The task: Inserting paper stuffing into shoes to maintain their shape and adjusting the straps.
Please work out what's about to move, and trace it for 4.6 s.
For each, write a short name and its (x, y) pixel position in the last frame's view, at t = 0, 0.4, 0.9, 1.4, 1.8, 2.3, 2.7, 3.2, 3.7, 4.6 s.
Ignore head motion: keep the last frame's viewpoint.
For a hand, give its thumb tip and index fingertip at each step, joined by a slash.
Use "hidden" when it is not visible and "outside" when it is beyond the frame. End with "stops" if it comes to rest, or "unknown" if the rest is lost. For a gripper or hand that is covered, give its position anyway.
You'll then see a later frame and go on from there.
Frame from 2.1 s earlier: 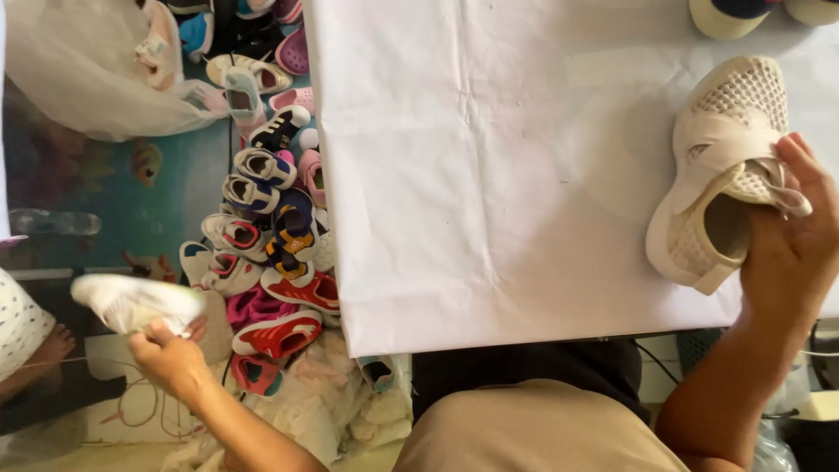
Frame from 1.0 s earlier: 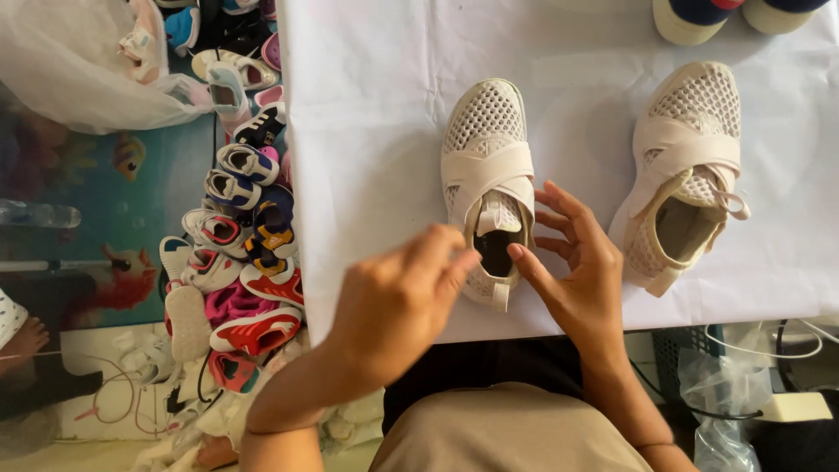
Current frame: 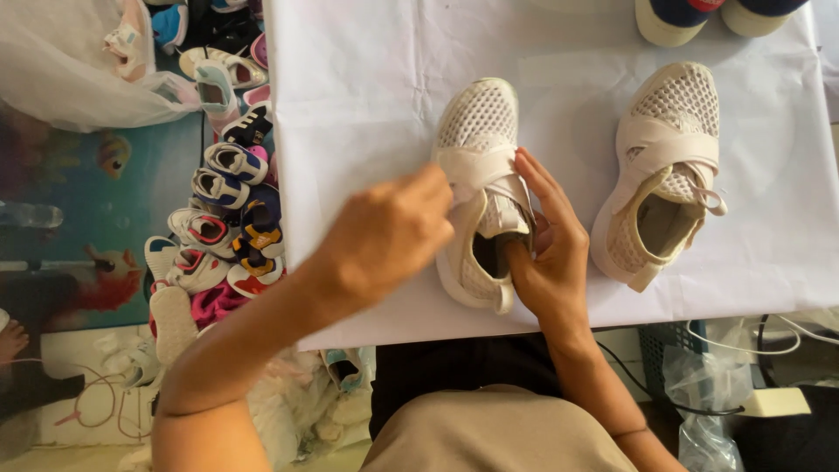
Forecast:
cream mesh sneaker with straps: (480, 191) (463, 225) (446, 199) (443, 199) (444, 200) (486, 186) (483, 187) (480, 191) (463, 191) (458, 191)
left hand: (436, 221)/(428, 226) (514, 137)/(516, 113) (513, 250)/(497, 243) (516, 233)/(502, 220) (525, 198)/(514, 206) (441, 184)/(421, 176) (487, 233)/(462, 173) (475, 183)/(473, 172) (408, 83)/(408, 70) (441, 138)/(426, 80)
right hand: (514, 239)/(520, 157) (507, 239)/(485, 212) (541, 244)/(583, 149) (480, 303)/(557, 185) (491, 284)/(559, 192) (515, 260)/(596, 171) (507, 274)/(587, 173) (503, 251)/(597, 176) (508, 247)/(582, 169) (464, 218)/(434, 151)

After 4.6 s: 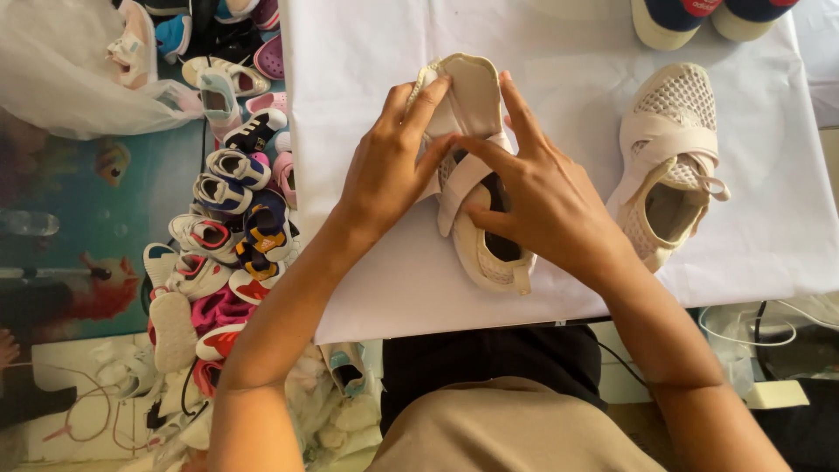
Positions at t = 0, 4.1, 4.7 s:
left hand: (457, 134)/(444, 79) (102, 467)/(94, 426) (218, 328)/(210, 268)
right hand: (481, 209)/(453, 144) (480, 195)/(470, 126) (501, 186)/(480, 136)

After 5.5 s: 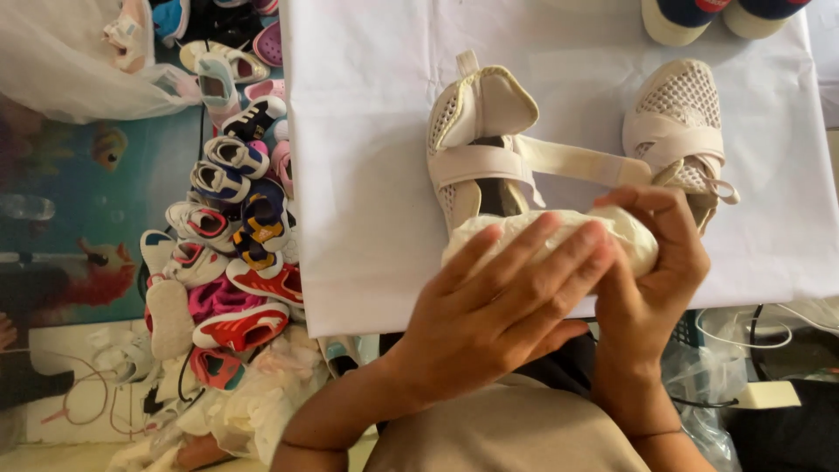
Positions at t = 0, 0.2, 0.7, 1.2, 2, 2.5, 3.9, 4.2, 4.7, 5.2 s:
cream mesh sneaker with straps: (480, 170) (480, 170) (480, 170) (480, 170) (475, 149) (476, 160) (482, 153) (487, 151) (497, 144) (500, 150)
wad of white stuffing paper: (551, 246) (574, 286) (548, 276) (524, 265) (493, 221) (469, 218) (474, 196) hidden hidden hidden
left hand: (598, 324)/(606, 251) (562, 303)/(584, 251) (546, 310)/(516, 246) (496, 301)/(547, 250) (487, 237)/(515, 173) (459, 242)/(475, 182) (474, 224)/(488, 186) (487, 185)/(499, 143) (479, 197)/(493, 162) (461, 222)/(493, 153)
right hand: (600, 221)/(604, 215) (612, 255)/(611, 241) (561, 274)/(585, 300) (607, 207)/(550, 282) (524, 191)/(519, 175) (514, 201)/(510, 174) (527, 186)/(519, 102) (524, 159)/(516, 95) (479, 254)/(505, 220) (487, 238)/(491, 231)

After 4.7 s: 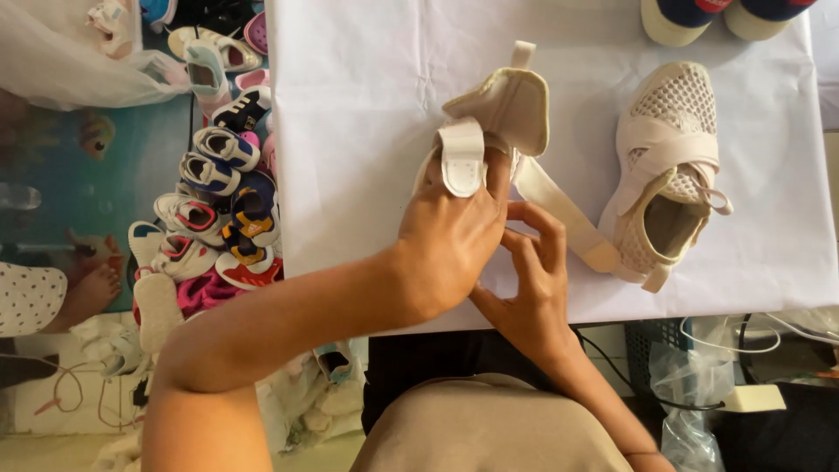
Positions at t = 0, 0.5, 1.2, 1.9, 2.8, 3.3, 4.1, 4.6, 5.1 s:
cream mesh sneaker with straps: (482, 155) (485, 162) (477, 165) (478, 155) (468, 152) (462, 153) (468, 159) (468, 166) (471, 157)
wad of white stuffing paper: hidden hidden (485, 168) hidden hidden (475, 205) stops
left hand: (467, 204)/(482, 168) (448, 229)/(481, 160) (484, 242)/(493, 163) (467, 207)/(477, 216) (447, 215)/(466, 198) (463, 169)/(384, 88) (415, 182)/(435, 131) (449, 161)/(504, 126) (455, 172)/(497, 157)
right hand: (465, 264)/(491, 230) (473, 248)/(477, 242) (506, 223)/(508, 226) (508, 228)/(506, 213) (520, 207)/(511, 206) (495, 194)/(501, 182) (505, 184)/(514, 167) (525, 183)/(525, 167) (531, 174)/(524, 151)

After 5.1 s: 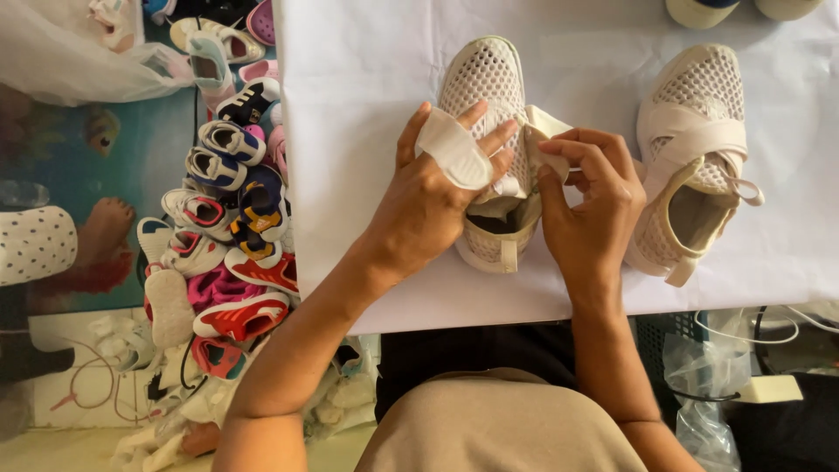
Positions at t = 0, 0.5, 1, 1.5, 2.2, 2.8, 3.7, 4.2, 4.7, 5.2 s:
cream mesh sneaker with straps: (492, 153) (492, 152) (492, 152) (491, 153) (490, 154) (485, 156) (481, 167) stops
left hand: (472, 167)/(516, 152) (484, 171)/(517, 150) (483, 171)/(519, 143) (467, 178)/(494, 193) (492, 172)/(527, 139) (474, 180)/(506, 129) (438, 165)/(423, 200) (442, 145)/(415, 158) (424, 158)/(407, 178) (469, 210)/(440, 184)
right hand: (551, 168)/(545, 144) (531, 128)/(523, 119) (532, 108)/(532, 119) (531, 112)/(540, 120) (523, 107)/(535, 109) (525, 140)/(523, 117) (497, 183)/(464, 159) (485, 189)/(462, 173) (501, 182)/(460, 169) (522, 170)/(517, 154)

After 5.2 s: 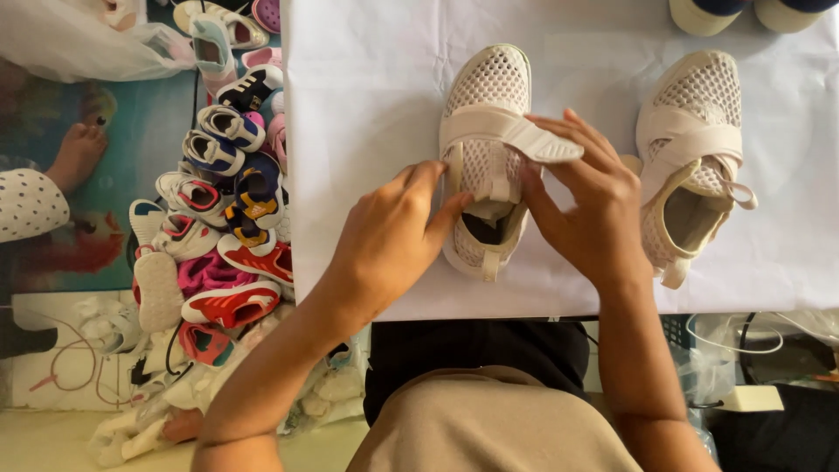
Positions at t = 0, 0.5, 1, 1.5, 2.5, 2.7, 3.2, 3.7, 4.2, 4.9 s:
cream mesh sneaker with straps: (485, 160) (491, 159) (480, 155) (502, 146) (500, 150) (503, 150) (504, 151) (504, 158) (507, 153) (510, 104)
left hand: (470, 200)/(441, 174) (468, 211)/(509, 182) (497, 215)/(522, 176) (497, 202)/(544, 161) (499, 229)/(478, 152) (501, 228)/(475, 150) (499, 227)/(472, 150) (496, 230)/(471, 156) (500, 177)/(465, 110) (528, 153)/(485, 36)
right hand: (525, 161)/(520, 146) (531, 199)/(549, 187) (549, 168)/(557, 164) (564, 177)/(549, 156) (538, 189)/(540, 155) (537, 190)/(538, 156) (535, 186)/(534, 157) (533, 186)/(538, 161) (541, 190)/(514, 162) (541, 158)/(556, 100)

